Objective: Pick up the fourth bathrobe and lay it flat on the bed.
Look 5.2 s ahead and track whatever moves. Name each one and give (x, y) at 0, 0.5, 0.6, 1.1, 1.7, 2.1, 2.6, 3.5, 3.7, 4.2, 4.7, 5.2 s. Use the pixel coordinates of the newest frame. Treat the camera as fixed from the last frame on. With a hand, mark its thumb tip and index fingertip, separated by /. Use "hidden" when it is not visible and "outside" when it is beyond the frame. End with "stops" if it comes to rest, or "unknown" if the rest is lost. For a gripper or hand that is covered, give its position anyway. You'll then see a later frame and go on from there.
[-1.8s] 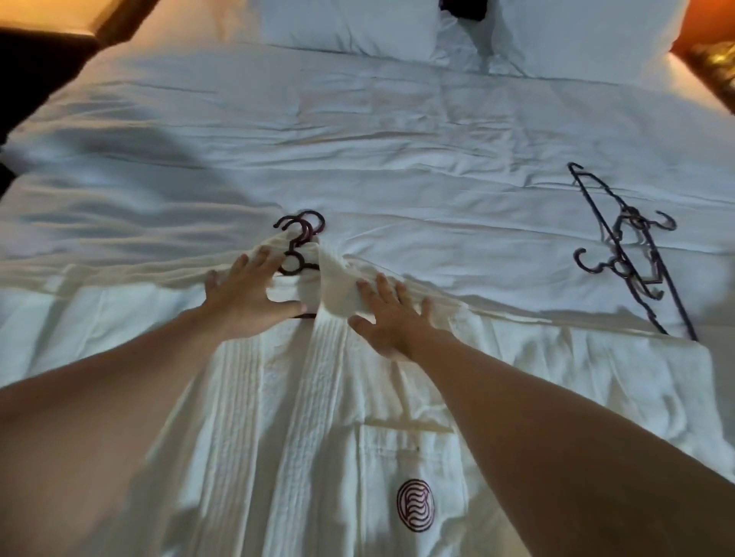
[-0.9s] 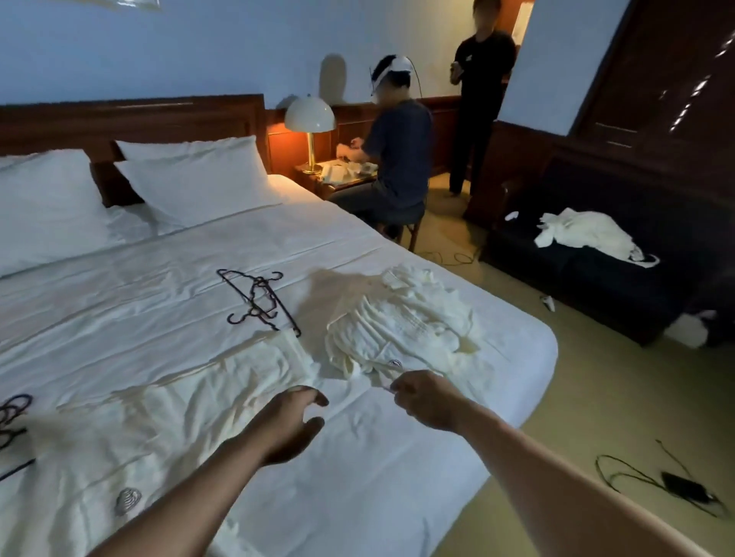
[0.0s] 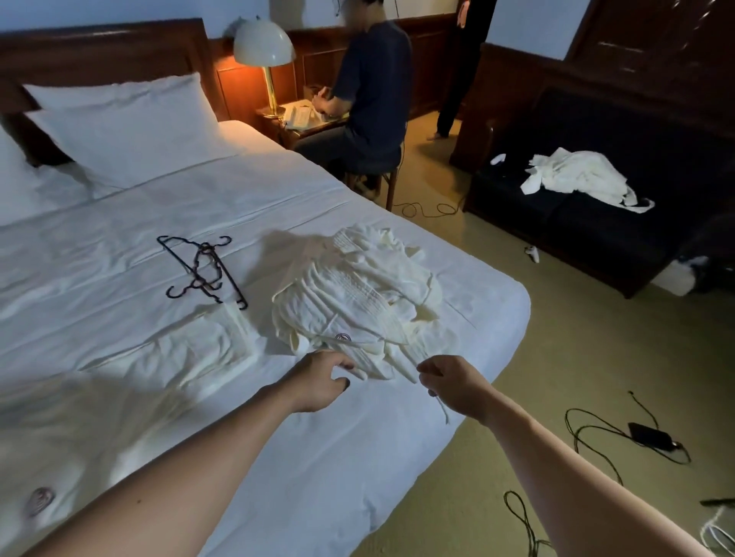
white bathrobe with red chest logo: (356, 310) (356, 310) (356, 310) (372, 303) (408, 282) (443, 349) outside hidden hidden hidden hidden hidden
left hand: (347, 378)/(353, 364) (358, 319)/(358, 307) (363, 309)/(363, 298) (371, 304)/(372, 305) (418, 237)/(401, 243) (496, 475)/(484, 462) (412, 539)/(429, 466) unknown
right hand: (423, 376)/(418, 375) (413, 312)/(406, 306) (414, 302)/(407, 298) (423, 300)/(416, 300) (476, 252)/(469, 253) (505, 297)/(499, 327) outside unknown

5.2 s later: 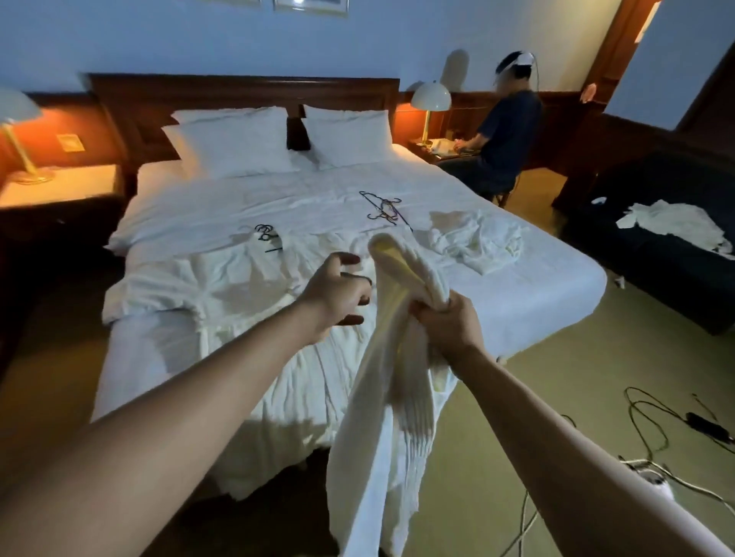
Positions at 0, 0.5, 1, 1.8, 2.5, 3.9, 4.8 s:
white bathrobe with red chest logo: (390, 390) (253, 409) (209, 444) (282, 394) (367, 312) (360, 287) (284, 272)
left hand: (363, 290)/(363, 264) (220, 329)/(223, 326) (44, 337)/(43, 341) (130, 263)/(148, 260) (244, 207)/(237, 180) (310, 174)/(324, 195) (75, 88)/(60, 107)
right hand: (415, 307)/(418, 310) (249, 314)/(287, 289) (295, 311)/(309, 287) (354, 307)/(360, 298) (455, 143)/(475, 164) (367, 182)/(368, 204) (409, 176)/(425, 184)

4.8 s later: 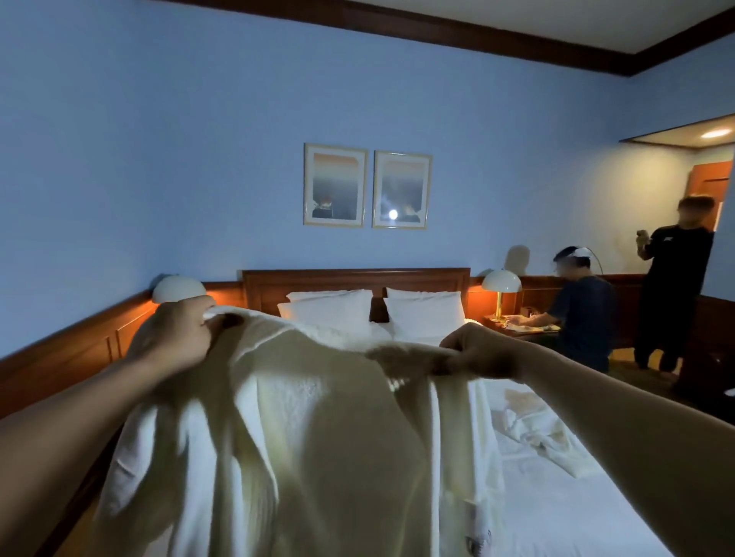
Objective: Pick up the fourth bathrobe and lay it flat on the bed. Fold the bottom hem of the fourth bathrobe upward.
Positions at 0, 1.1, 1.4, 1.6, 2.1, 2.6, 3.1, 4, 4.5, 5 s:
white bathrobe with red chest logo: (322, 442) (351, 487) (364, 490) (382, 509) (389, 464) (364, 380) (341, 441) (342, 449) (343, 459) (348, 469)
left hand: (231, 313)/(219, 322) (217, 367)/(214, 366) (233, 348)/(233, 346) (248, 382)/(219, 401) (258, 337)/(228, 351) (291, 284)/(261, 298) (282, 405)/(275, 398) (264, 478)/(261, 490) (281, 496)/(274, 514) (279, 519)/(264, 535)
right hand: (429, 370)/(445, 377) (455, 360)/(471, 379) (473, 352)/(468, 361) (489, 368)/(503, 386) (484, 327)/(507, 346) (422, 285)/(438, 290) (368, 388)/(369, 381) (315, 455)/(315, 450) (332, 474)/(329, 478) (333, 501)/(336, 509)

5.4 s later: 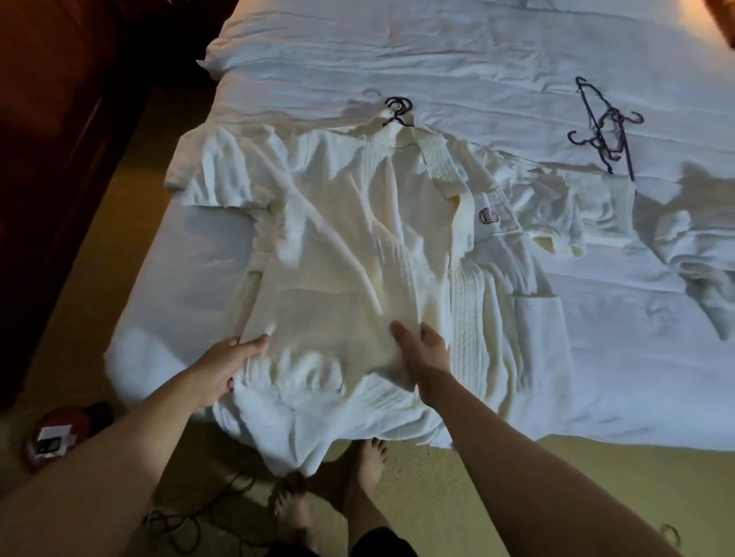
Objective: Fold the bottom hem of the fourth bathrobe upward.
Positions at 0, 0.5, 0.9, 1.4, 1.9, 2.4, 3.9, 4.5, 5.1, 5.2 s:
white bathrobe with red chest logo: (385, 281) (379, 284) (385, 284) (395, 279) (398, 280) (396, 284) (393, 285) (374, 277) (365, 255) (365, 255)
left hand: (272, 337)/(262, 340) (236, 365)/(224, 366) (251, 341)/(245, 335) (285, 298)/(280, 299) (275, 309)/(263, 296) (235, 256)/(225, 255) (138, 187)/(128, 170) (248, 293)/(255, 262) (404, 379)/(420, 348) (435, 390)/(453, 362)
right hand: (395, 326)/(397, 335) (406, 391)/(419, 376) (391, 355)/(397, 325) (337, 300)/(329, 284) (330, 302)/(320, 281) (311, 298)/(313, 285) (314, 297)/(319, 274) (373, 327)/(371, 302) (557, 494)/(556, 451) (597, 521)/(593, 472)

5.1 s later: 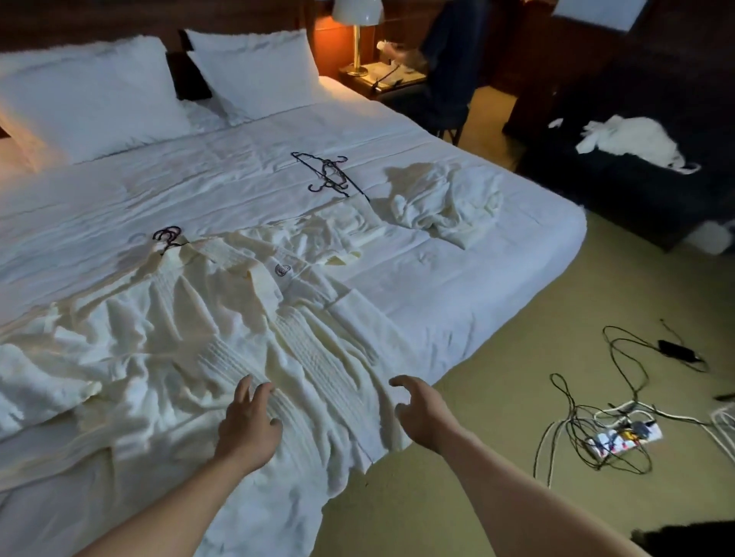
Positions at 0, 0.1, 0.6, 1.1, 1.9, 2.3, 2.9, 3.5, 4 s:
white bathrobe with red chest logo: (212, 368) (212, 368) (212, 368) (222, 370) (224, 400) (217, 392) (212, 370) (221, 382) (227, 368)
left hand: (274, 423)/(273, 391) (300, 410)/(301, 381) (340, 351)/(338, 330) (356, 287)/(346, 290) (324, 319)/(325, 315) (327, 321)/(326, 312) (330, 300)/(316, 288) (342, 300)/(339, 290) (356, 276)/(345, 261)
right hand: (403, 404)/(391, 381) (428, 399)/(414, 374) (430, 344)/(415, 328) (410, 292)/(392, 292) (360, 292)/(353, 293) (356, 311)/(350, 317) (365, 283)/(365, 280) (404, 243)/(394, 244) (400, 237)/(387, 241)

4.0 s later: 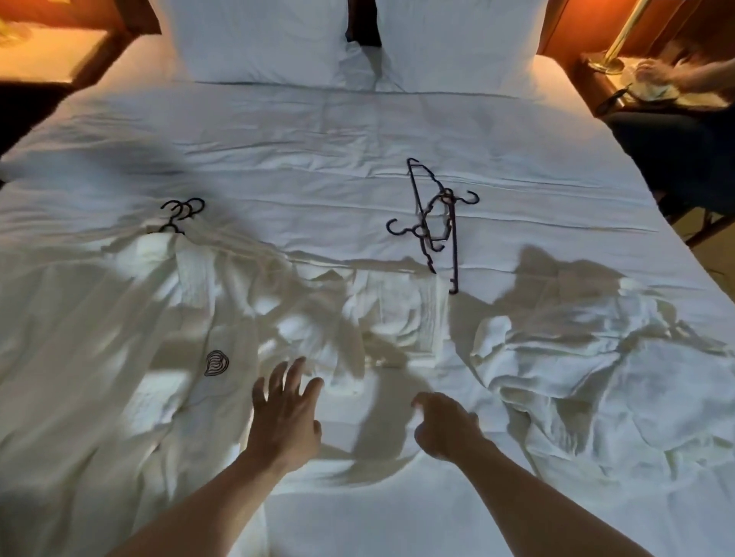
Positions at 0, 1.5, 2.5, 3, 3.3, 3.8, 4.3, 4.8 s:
white bathrobe with red chest logo: (138, 408) (183, 361) (204, 354) (164, 365) (179, 357) (216, 326) (124, 404) (124, 404)
left hand: (302, 448)/(313, 404) (329, 304)/(324, 277) (376, 293)/(379, 271) (321, 330)/(333, 306) (381, 315)/(391, 294) (428, 285)/(428, 266) (298, 323)/(302, 297) (119, 469)/(113, 453)
right hand: (430, 427)/(414, 405) (414, 294)/(428, 290) (421, 319)/(427, 327) (423, 316)/(442, 322) (418, 346)/(442, 321) (447, 343)/(455, 328) (394, 357)/(399, 328) (260, 488)/(264, 487)

